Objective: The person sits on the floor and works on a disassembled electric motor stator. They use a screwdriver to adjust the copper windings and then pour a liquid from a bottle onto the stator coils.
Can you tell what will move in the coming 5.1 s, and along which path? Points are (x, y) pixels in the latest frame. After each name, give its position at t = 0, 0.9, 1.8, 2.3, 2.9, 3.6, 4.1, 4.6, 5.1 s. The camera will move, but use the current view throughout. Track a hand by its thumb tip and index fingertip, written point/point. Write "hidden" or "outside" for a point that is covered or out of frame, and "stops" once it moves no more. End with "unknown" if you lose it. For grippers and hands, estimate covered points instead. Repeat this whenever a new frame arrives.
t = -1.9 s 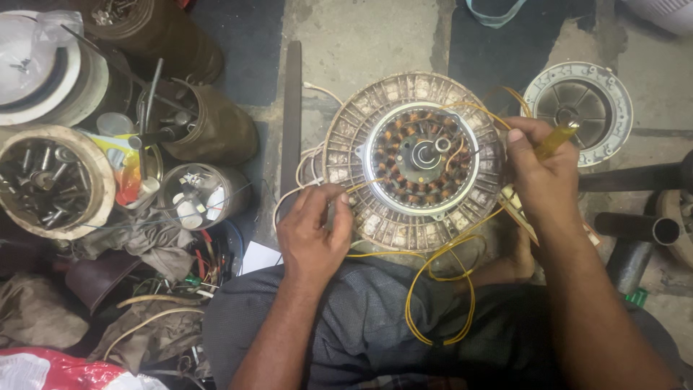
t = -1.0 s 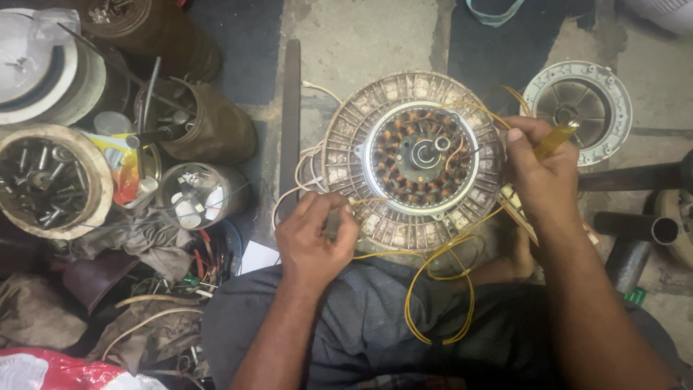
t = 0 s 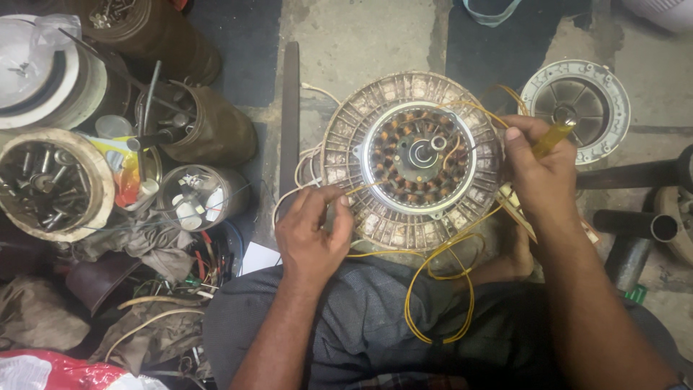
left hand: (341, 199)/(340, 194) (342, 199)/(341, 194) (384, 197)/(384, 189) (378, 192)/(378, 184) (377, 191)/(376, 183) (383, 198)/(381, 190) stops

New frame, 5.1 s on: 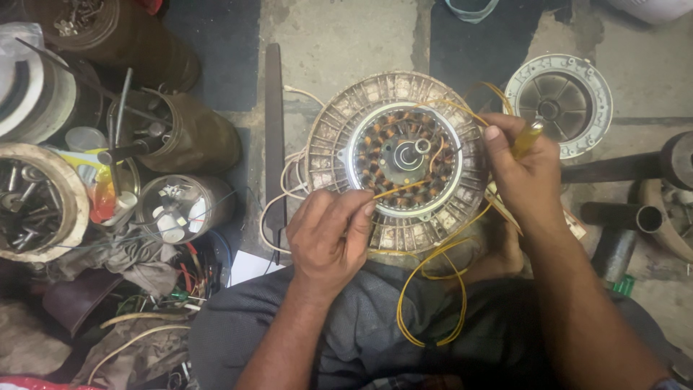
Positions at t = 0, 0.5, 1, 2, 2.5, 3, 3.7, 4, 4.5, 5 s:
yellow-handled screwdriver: (526, 140) (546, 142) (525, 137) (349, 357) (357, 326) (613, 182) (558, 162) (546, 168) (390, 260) (368, 278)
yellow test wire with black plug: (427, 258) (428, 257) (427, 256) (363, 267) (323, 296) (354, 304) (359, 281) (357, 278) (362, 285) (365, 235)
left hand: (371, 200)/(366, 194) (372, 200)/(369, 193) (370, 200)/(368, 192) (307, 346)/(311, 336) (227, 329)/(232, 326) (199, 208)/(204, 205) (259, 122)/(265, 124) (257, 126)/(261, 127) (346, 212)/(350, 207) (274, 167)/(276, 173)
right hand: (490, 132)/(483, 121) (501, 127)/(493, 115) (490, 133)/(482, 121) outside/(329, 375) (350, 364)/(347, 342) (589, 188)/(594, 176) (543, 162)/(552, 156) (519, 169)/(528, 162) (358, 255)/(362, 220) (360, 280)/(345, 257)

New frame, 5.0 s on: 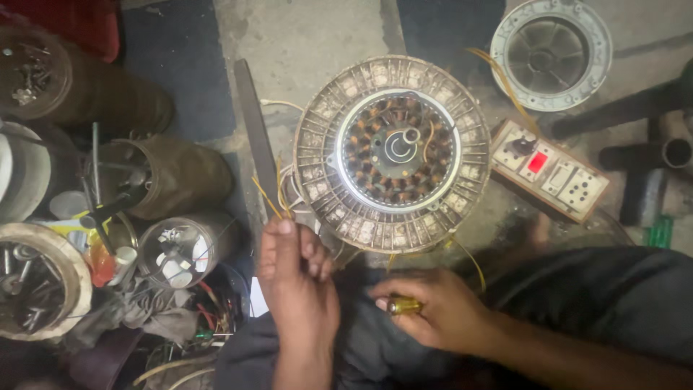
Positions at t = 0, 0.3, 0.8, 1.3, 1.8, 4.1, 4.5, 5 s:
yellow-handled screwdriver: (404, 307) (406, 296) (391, 386) (404, 378) stops
yellow test wire with black plug: (390, 262) (406, 330) (396, 310) (380, 285) (387, 282) stops
extension board with red light: (547, 171) (547, 171) (547, 171) (547, 171) (547, 171) hidden (511, 167) (529, 160)
left hand: (284, 225)/(288, 230) (282, 222)/(287, 219) (274, 221)/(279, 219) (254, 219)/(260, 244) (259, 196)/(266, 211) outside outside outside
right hand: (397, 313)/(376, 293) (400, 317)/(382, 299) outside outside outside (471, 242)/(480, 218) (482, 252)/(483, 233) (460, 302)/(453, 283)

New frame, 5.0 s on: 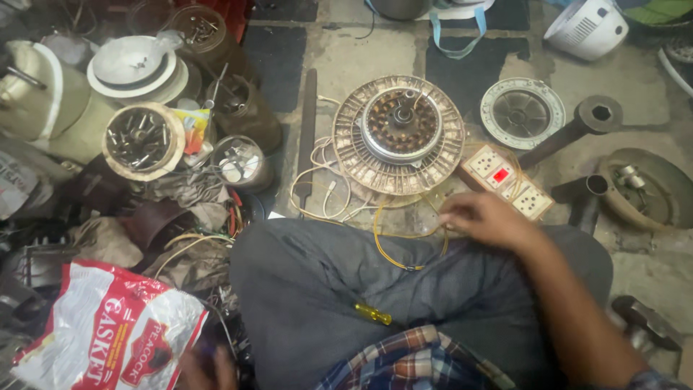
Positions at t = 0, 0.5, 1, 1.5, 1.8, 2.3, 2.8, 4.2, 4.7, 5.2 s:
black marker with blue tip: hidden (389, 225) (395, 220) (477, 144) (515, 89) (481, 133) (445, 152) (448, 149) (468, 125) (473, 115)
blue marker cap: hidden (363, 207) (356, 141) (350, 84) (364, 100) (355, 91) hidden (350, 99) (354, 99) (356, 99)
left hand: (208, 342)/(196, 333) (364, 197)/(376, 191) (284, 145)/(297, 145) (359, 84)/(356, 80) (382, 107)/(372, 106) (373, 85)/(370, 90) (365, 79)/(367, 88) (370, 92)/(366, 98) (375, 92)/(367, 98) (378, 95)/(368, 98)
right hand: (441, 223)/(438, 216) (395, 246)/(384, 251) (397, 227)/(398, 215) (494, 148)/(457, 147) (545, 81)/(511, 95) (451, 145)/(449, 139) (417, 163)/(408, 148) (415, 156)/(413, 137) (434, 132)/(435, 124) (440, 123)/(439, 119)

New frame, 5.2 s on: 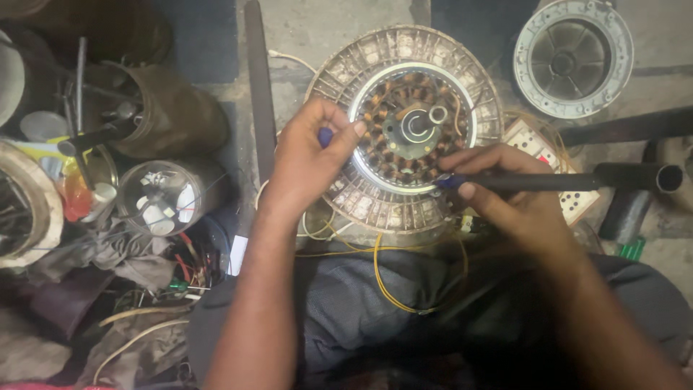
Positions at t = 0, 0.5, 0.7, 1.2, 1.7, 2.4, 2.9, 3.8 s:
black marker with blue tip: (520, 182) (511, 190) (508, 189) (505, 191) (506, 190) (511, 186) (491, 205) (478, 212)
right hand: (463, 189)/(460, 176) (449, 190)/(453, 174) (446, 188)/(451, 172) (443, 191)/(449, 177) (444, 190)/(449, 174) (448, 190)/(453, 177) (432, 197)/(442, 183) (422, 206)/(431, 185)

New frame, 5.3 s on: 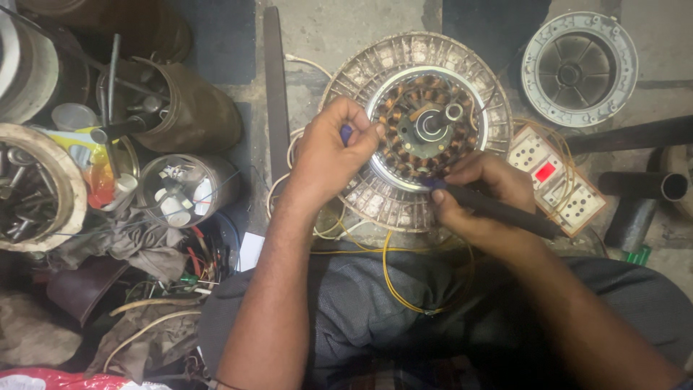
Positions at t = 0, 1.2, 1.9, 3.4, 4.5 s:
black marker with blue tip: (493, 208) (480, 202) (480, 206) outside outside
blue marker cap: (345, 133) (341, 135) (341, 134) (402, 345) (412, 379)
left hand: (379, 130)/(363, 134) (375, 129)/(362, 133) (375, 131)/(361, 136) (384, 340)/(397, 329) (410, 366)/(406, 363)
right hand: (435, 197)/(451, 186) (431, 189)/(445, 180) (432, 194)/(446, 186) outside outside/(443, 387)

